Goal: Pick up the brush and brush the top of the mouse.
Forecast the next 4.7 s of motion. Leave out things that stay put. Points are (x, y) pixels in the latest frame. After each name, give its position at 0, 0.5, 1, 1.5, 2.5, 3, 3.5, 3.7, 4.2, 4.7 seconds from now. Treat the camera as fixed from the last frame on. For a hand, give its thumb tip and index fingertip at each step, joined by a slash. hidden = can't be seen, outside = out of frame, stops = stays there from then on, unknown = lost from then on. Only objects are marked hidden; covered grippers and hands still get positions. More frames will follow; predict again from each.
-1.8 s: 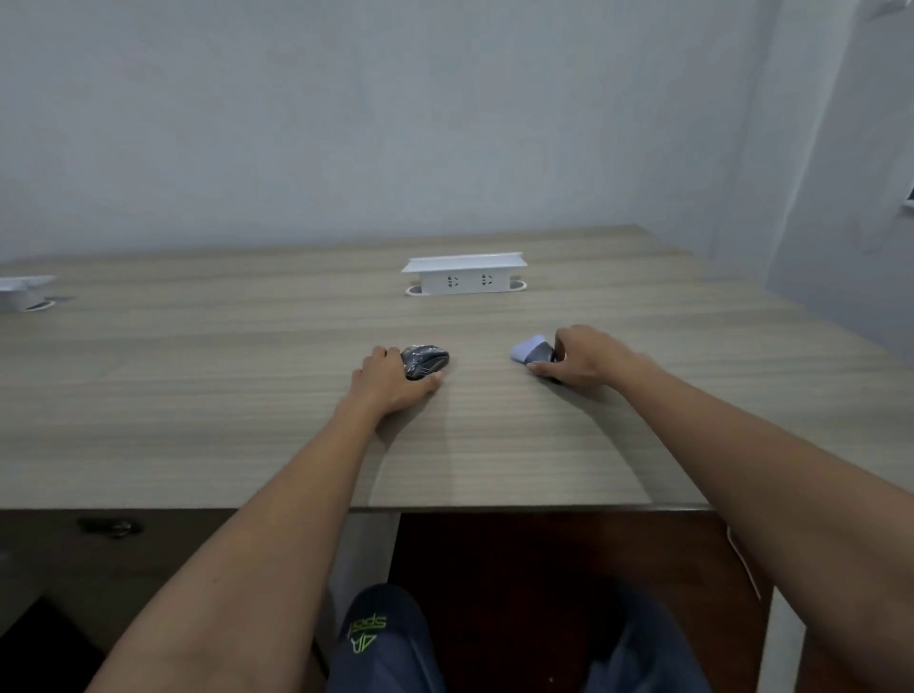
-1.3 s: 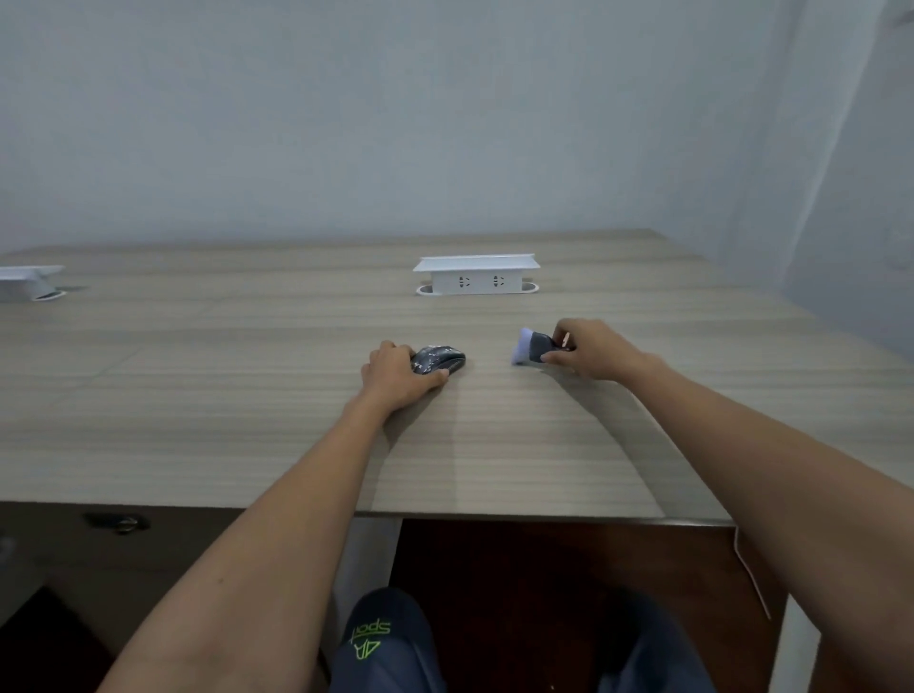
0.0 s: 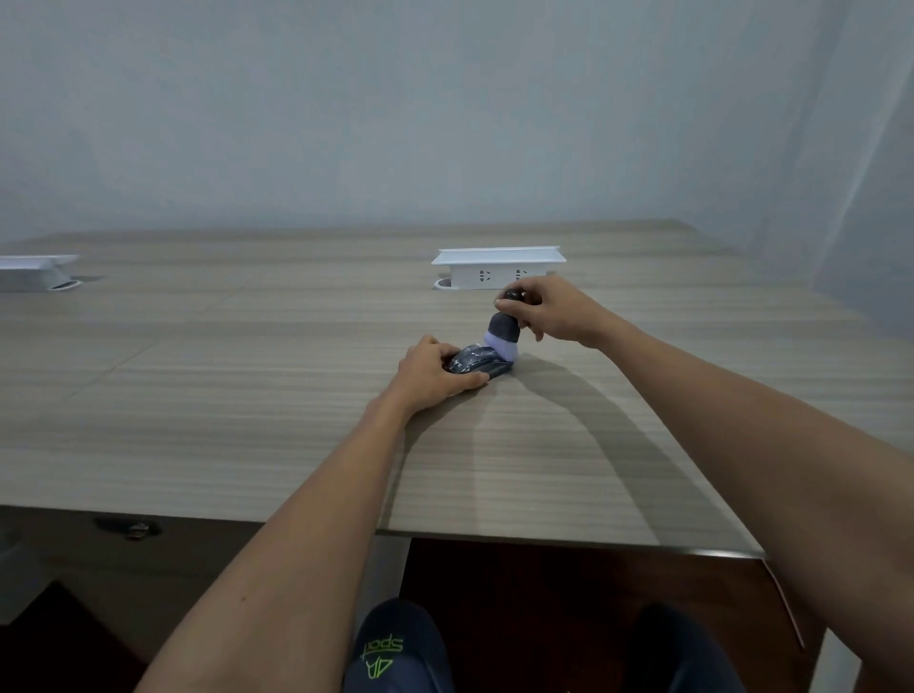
dark-handled brush with lavender bristles: (504, 329) (514, 301) (516, 332) (522, 336) (522, 339) (518, 337) (516, 337) (510, 333) (500, 328) (493, 326)
right hand: (502, 302)/(502, 308) (516, 301)/(516, 313) (526, 305)/(527, 305) (528, 317)/(531, 325) (522, 322)/(528, 332) (519, 316)/(523, 330) (519, 313)/(522, 325) (514, 311)/(516, 323) (496, 307)/(503, 313) (491, 307)/(507, 314)

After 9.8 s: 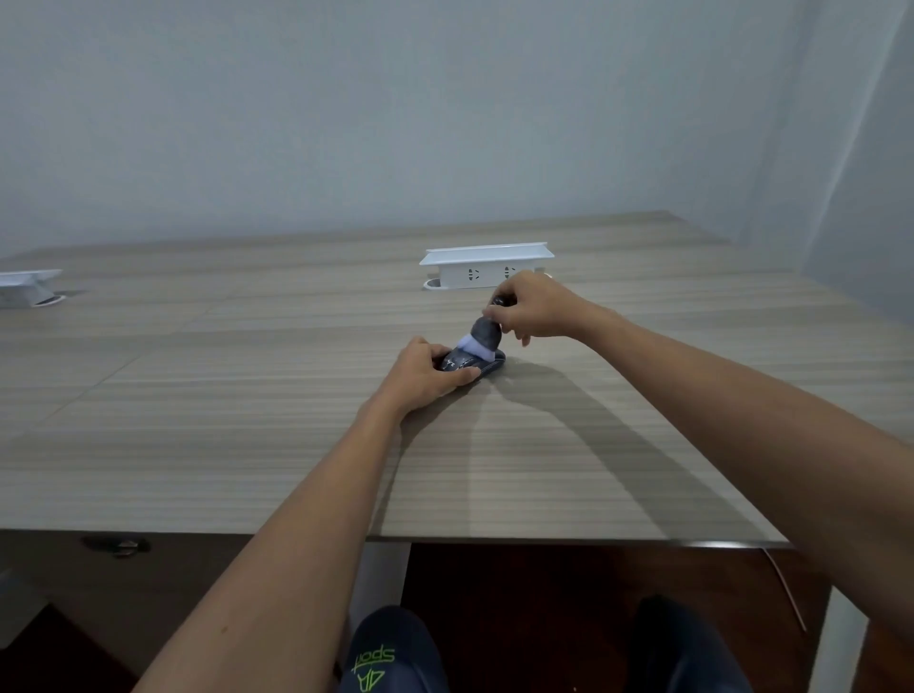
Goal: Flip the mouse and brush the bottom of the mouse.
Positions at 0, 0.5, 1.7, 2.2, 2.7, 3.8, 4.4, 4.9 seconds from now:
dark-handled brush with lavender bristles: (486, 333) (512, 338) (503, 348) (501, 351) (493, 354) (492, 354) (503, 342) (505, 334)
left hand: (474, 372)/(461, 368) (465, 354)/(463, 369) (468, 351)/(459, 366) (468, 350)/(458, 368) (468, 350)/(456, 368) (468, 350)/(456, 367) (468, 350)/(455, 367) (464, 333)/(450, 369)
right hand: (494, 310)/(502, 325) (524, 321)/(532, 339) (517, 350)/(508, 365) (510, 363)/(510, 374) (502, 367)/(503, 377) (511, 352)/(504, 365) (516, 349)/(509, 360) (522, 320)/(518, 325)

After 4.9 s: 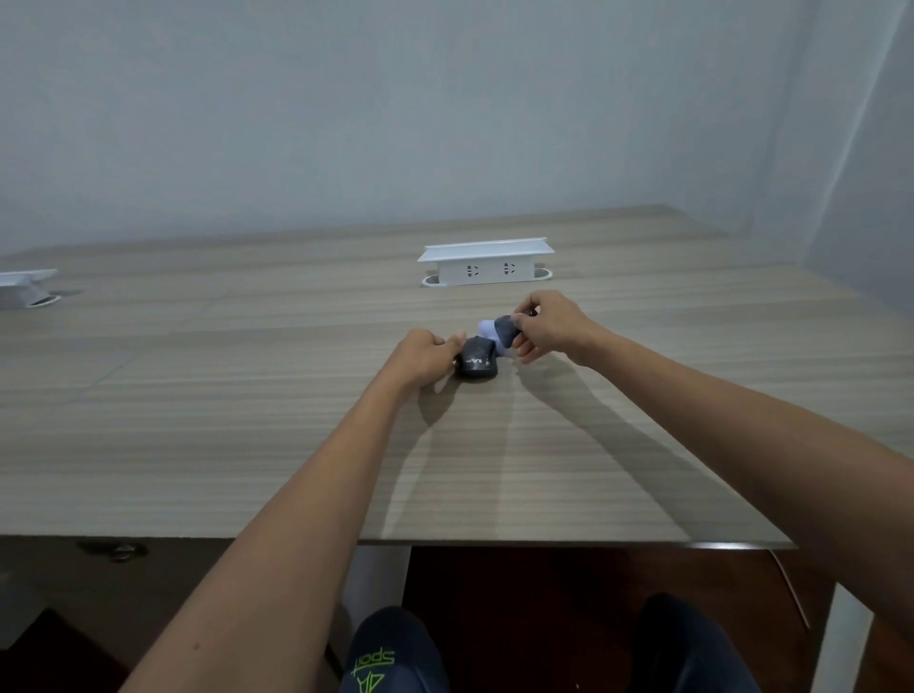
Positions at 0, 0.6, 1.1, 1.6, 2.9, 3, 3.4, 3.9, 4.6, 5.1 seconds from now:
black computer mouse: (476, 359) (480, 360) (483, 364) (488, 364) stops
dark-handled brush with lavender bristles: (504, 332) (512, 325) (526, 336) (509, 328) (520, 334) (525, 336) (528, 335) (543, 346) (531, 334) (525, 333)
left hand: (463, 331)/(449, 367) (456, 371)/(460, 327) (464, 381)/(491, 337) (482, 379)/(483, 356) (489, 381)/(487, 362) (492, 381)/(486, 363) (493, 378)/(486, 362) (495, 378)/(486, 363) (496, 377)/(488, 363) (493, 344)/(479, 364)
right hand: (521, 317)/(517, 322) (525, 306)/(524, 322) (542, 316)/(540, 332) (516, 307)/(523, 318) (519, 316)/(530, 330) (525, 318)/(534, 331) (534, 317)/(539, 335) (546, 326)/(550, 344) (535, 311)/(537, 331) (547, 315)/(548, 335)

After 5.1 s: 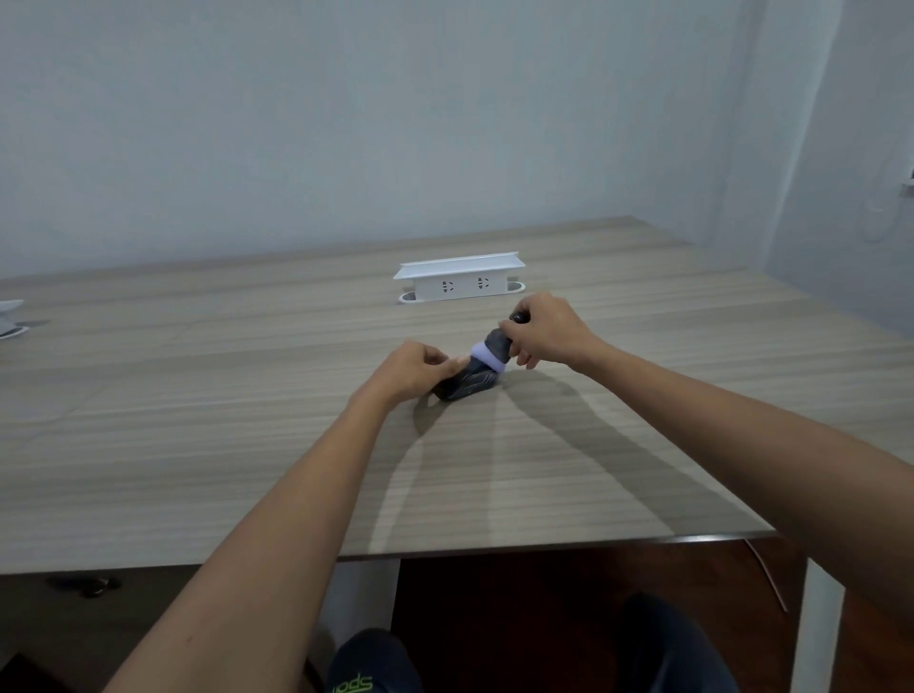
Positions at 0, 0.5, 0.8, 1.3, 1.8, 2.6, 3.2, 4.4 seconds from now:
dark-handled brush with lavender bristles: (497, 346) (497, 363) (505, 366) (488, 373) (491, 376) (504, 359) (486, 371) (492, 340)
right hand: (517, 328)/(518, 347) (507, 366)/(507, 380) (513, 374)/(512, 386) (499, 378)/(497, 391) (504, 373)/(503, 389) (523, 355)/(511, 370) (500, 368)/(496, 381) (516, 328)/(509, 331)

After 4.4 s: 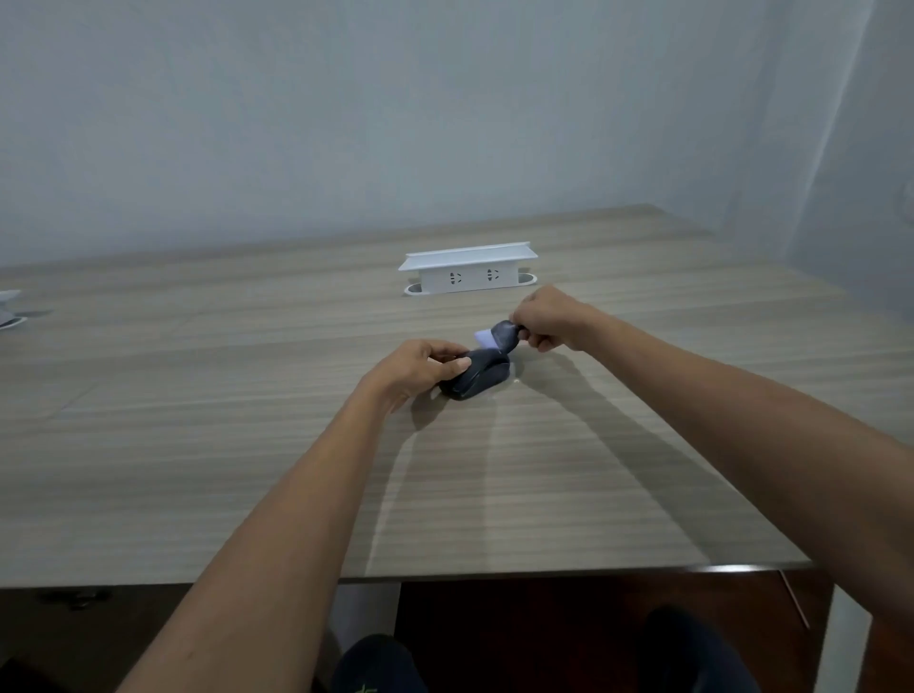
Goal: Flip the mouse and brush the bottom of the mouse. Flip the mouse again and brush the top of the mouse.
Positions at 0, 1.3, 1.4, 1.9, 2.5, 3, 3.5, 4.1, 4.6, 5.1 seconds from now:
dark-handled brush with lavender bristles: (503, 337) (512, 346) (519, 345) (494, 344) (485, 357) (488, 362) (502, 370) (525, 368) (523, 357) (524, 366)
left hand: (466, 363)/(469, 357) (440, 396)/(461, 348) (441, 396)/(466, 348) (465, 399)/(465, 360) (467, 399)/(460, 365) (466, 400)/(456, 373) (467, 399)/(456, 370) (465, 400)/(463, 359) stops
right hand: (528, 323)/(521, 328) (525, 322)/(522, 348) (533, 321)/(529, 344) (503, 318)/(509, 336) (495, 330)/(501, 350) (500, 335)/(505, 354) (510, 341)/(514, 359) (531, 339)/(535, 360) (532, 332)/(534, 354) (532, 341)/(534, 360)

